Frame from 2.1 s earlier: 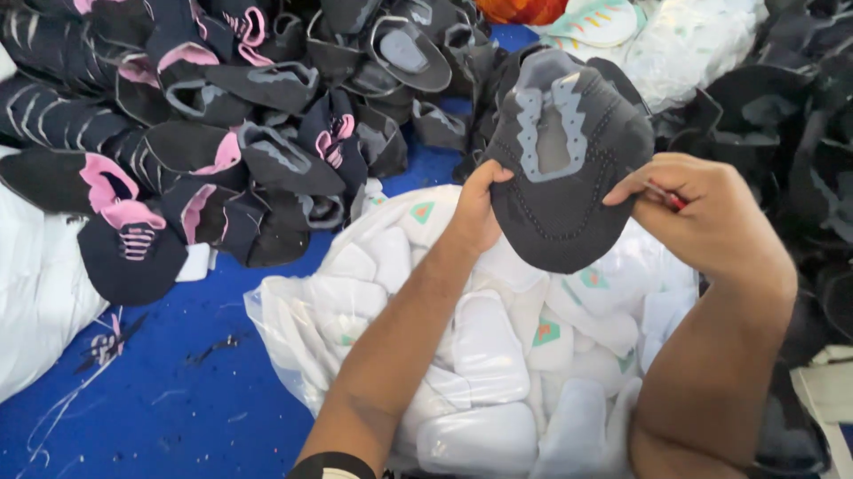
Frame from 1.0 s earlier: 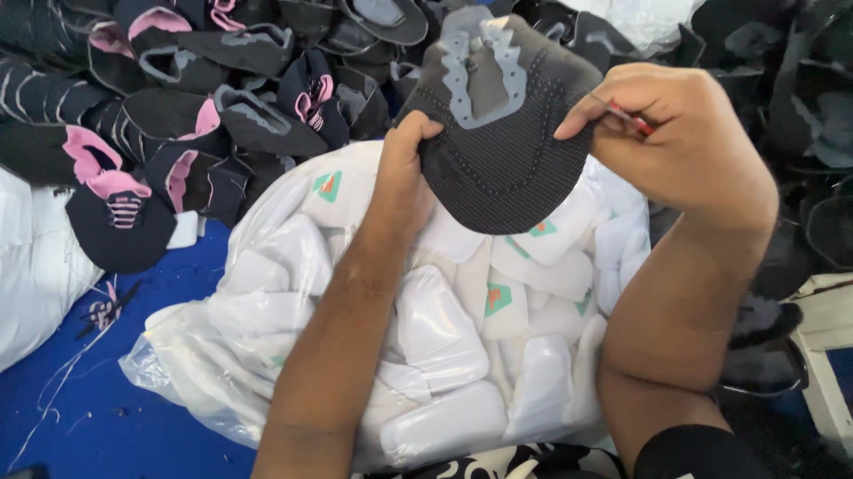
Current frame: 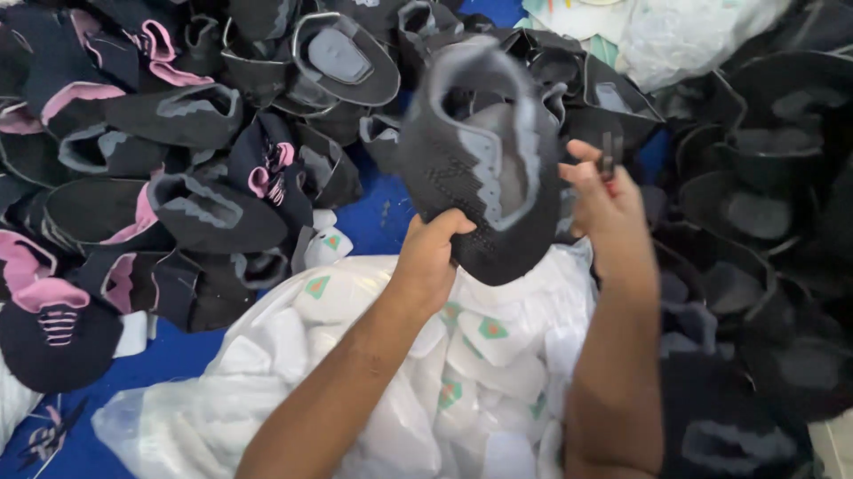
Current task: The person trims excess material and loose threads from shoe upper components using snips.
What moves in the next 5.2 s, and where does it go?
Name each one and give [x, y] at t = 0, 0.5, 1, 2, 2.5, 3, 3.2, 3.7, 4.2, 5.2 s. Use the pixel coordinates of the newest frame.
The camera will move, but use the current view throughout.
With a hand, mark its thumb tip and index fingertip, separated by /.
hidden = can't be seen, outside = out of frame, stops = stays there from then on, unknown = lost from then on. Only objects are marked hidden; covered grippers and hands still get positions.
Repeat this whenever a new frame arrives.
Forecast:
black knit shoe upper with grey trim: [480, 162] [477, 168] [422, 169] [471, 185] [462, 192] [527, 202] [529, 206] [494, 182] [478, 168] [520, 207]
red-handled thread snips: [609, 160] [564, 165] [521, 248] [580, 242] [586, 233] [639, 212] [639, 207] [666, 199] [543, 220] [635, 219]
left hand: [463, 221]/[466, 194] [447, 201]/[452, 180] [415, 201]/[420, 185] [452, 205]/[460, 191] [445, 213]/[447, 198] [476, 243]/[494, 208] [476, 231]/[504, 201] [493, 213]/[492, 190] [496, 213]/[488, 192] [429, 226]/[478, 198]
right hand: [581, 167]/[569, 152] [568, 151]/[541, 166] [517, 253]/[536, 258] [576, 248]/[574, 252] [580, 239]/[569, 236] [601, 206]/[596, 189] [597, 202]/[593, 180] [643, 184]/[631, 178] [531, 230]/[552, 232] [617, 234]/[618, 231]

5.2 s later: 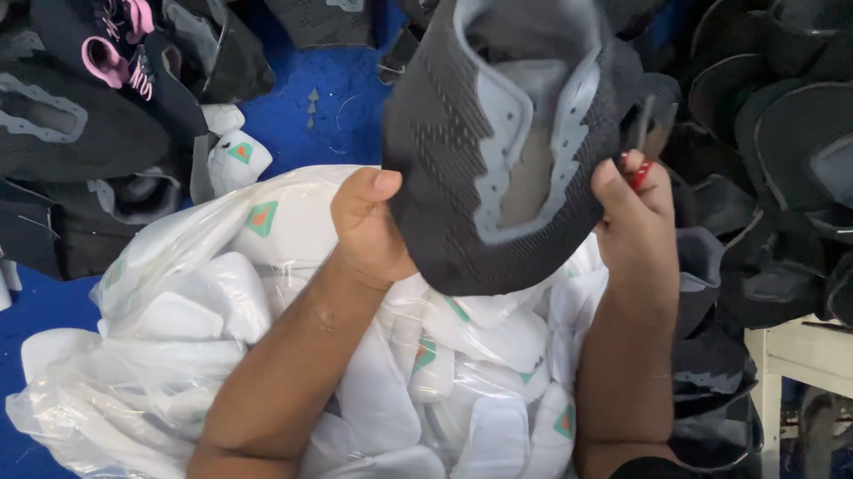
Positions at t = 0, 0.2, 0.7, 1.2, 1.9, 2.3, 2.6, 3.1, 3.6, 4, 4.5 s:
black knit shoe upper with grey trim: [504, 144] [505, 152] [512, 182] [476, 173] [467, 158] [458, 160] [458, 169] [453, 171] [553, 166] [576, 150] [563, 135]
red-handled thread snips: [637, 153] [624, 144] [654, 193] [643, 142] [571, 144] [579, 142] [578, 146] [593, 132] [671, 146] [708, 154] [689, 127]
left hand: [385, 184]/[455, 142] [415, 152]/[484, 152] [447, 160]/[501, 155] [432, 159]/[476, 89] [393, 135]/[437, 66] [417, 149]/[453, 74] [404, 141]/[448, 73] [394, 139]/[427, 61] [417, 117]/[408, 109] [144, 126]/[30, 118] outside/[268, 387]
right hand: [614, 171]/[614, 166] [594, 158]/[581, 168] [610, 201]/[606, 155] [609, 139]/[598, 146] [562, 154]/[569, 163] [565, 148]/[570, 158] [560, 152]/[574, 164] [585, 150]/[588, 148] [612, 131]/[613, 134] [664, 126]/[649, 154] [648, 113]/[642, 150]

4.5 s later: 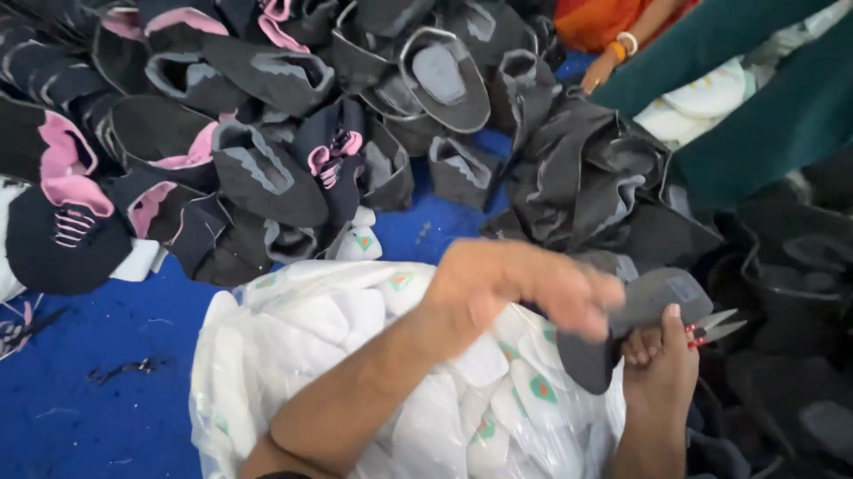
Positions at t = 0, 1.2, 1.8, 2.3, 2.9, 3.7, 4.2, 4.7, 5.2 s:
black knit shoe upper with grey trim: [616, 313] [610, 315] [612, 315] [604, 317] [543, 260] [558, 288] [559, 296] [563, 284] [554, 271]
red-handled thread snips: [704, 331] [701, 330] [708, 335] [711, 349] [642, 315] [667, 317] [651, 354] [681, 350] [628, 347]
left hand: [458, 277]/[565, 262] [537, 266]/[545, 264] [539, 276]/[547, 272] [554, 280]/[585, 300] [525, 289]/[542, 267] [552, 332]/[561, 310] [554, 339]/[565, 322] [543, 290]/[566, 291] [531, 279]/[561, 288]
right hand: [676, 315]/[672, 338] [672, 310]/[664, 340] [675, 312]/[665, 341] [695, 330]/[665, 332] [665, 333]/[634, 335] [655, 329]/[632, 334] [606, 322]/[639, 311] [636, 324]/[622, 331] [595, 324]/[597, 315]

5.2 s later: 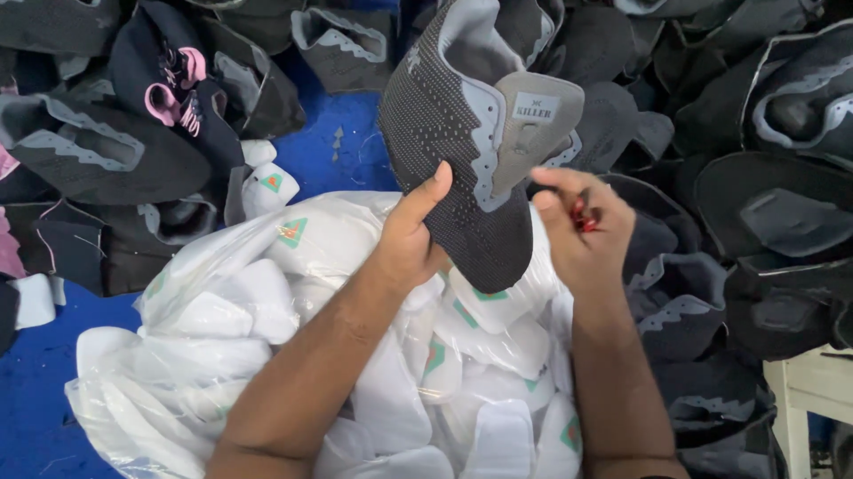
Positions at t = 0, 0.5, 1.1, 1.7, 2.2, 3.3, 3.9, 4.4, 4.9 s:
black knit shoe upper with grey trim: [469, 146] [501, 180] [500, 226] [442, 154] [550, 135] [506, 144] [502, 149] [499, 151] [473, 132]
red-handled thread snips: [582, 213] [625, 189] [586, 212] [584, 209] [671, 160] [605, 172] [607, 171] [603, 170] [597, 167]
left hand: [441, 169]/[486, 164] [451, 185]/[501, 183] [437, 169]/[500, 160] [439, 162]/[462, 140] [487, 193]/[510, 184] [429, 161]/[481, 142] [443, 163]/[486, 153] [443, 162]/[488, 153] [451, 163]/[454, 130]
right hand: [537, 197]/[539, 182] [601, 184]/[593, 207] [552, 193]/[563, 192] [551, 199]/[542, 179] [617, 163]/[615, 137] [565, 178]/[560, 170] [566, 177]/[560, 167] [565, 176]/[559, 162] [572, 168]/[567, 147]

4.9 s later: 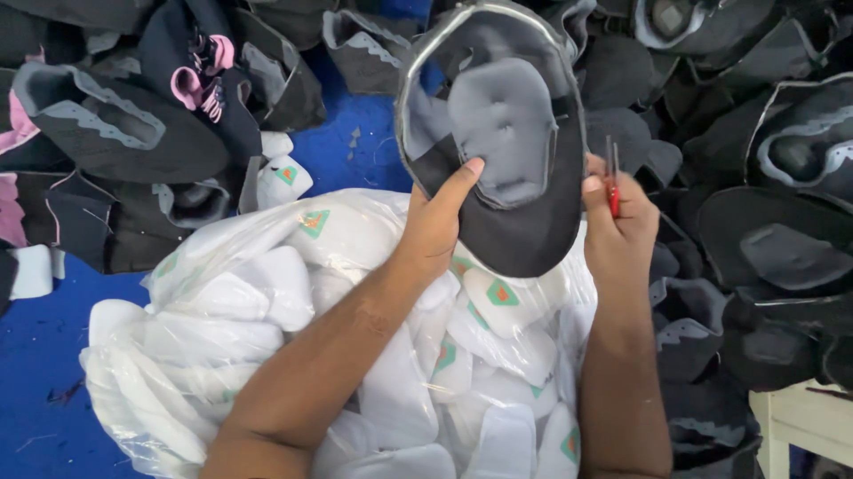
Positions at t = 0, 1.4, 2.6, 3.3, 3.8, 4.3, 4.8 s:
black knit shoe upper with grey trim: [496, 140] [504, 126] [598, 134] [555, 147] [584, 145] [578, 151] [572, 153]
red-handled thread snips: [612, 184] [534, 189] [684, 172] [667, 176] [689, 176] [685, 173] [676, 170]
left hand: [475, 167]/[478, 136] [496, 197]/[484, 157] [489, 182]/[437, 106] [540, 254]/[551, 214] [458, 149]/[472, 147] [463, 148]/[476, 149] [465, 150]/[477, 153]
right hand: [588, 183]/[583, 163] [533, 202]/[541, 210] [648, 168]/[633, 147] [616, 179]/[608, 163] [649, 171]/[634, 134] [641, 172]/[625, 137] [636, 172]/[619, 140]

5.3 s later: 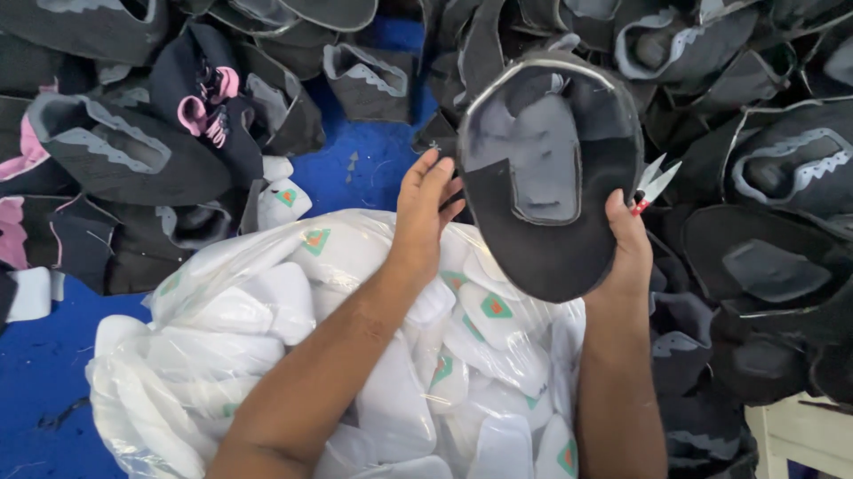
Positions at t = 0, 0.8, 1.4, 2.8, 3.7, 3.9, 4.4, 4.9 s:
black knit shoe upper with grey trim: [549, 176] [475, 184] [480, 180] [495, 193] [491, 190] [508, 193] [507, 191] [539, 166]
red-handled thread snips: [646, 192] [520, 205] [517, 207] [544, 198] [535, 207] [526, 209] [591, 200] [623, 201]
left hand: [443, 167]/[439, 156] [434, 156]/[442, 145] [442, 165]/[446, 154] [474, 198]/[464, 164] [470, 192]/[462, 161] [484, 205]/[472, 164] [457, 177]/[468, 154] [539, 256]/[514, 194]
right hand: [617, 195]/[590, 170] [520, 217]/[525, 207] [501, 219]/[525, 213] [526, 204]/[544, 207] [521, 216]/[538, 211] [515, 221]/[534, 221] [566, 203]/[557, 191] [599, 197]/[569, 178]

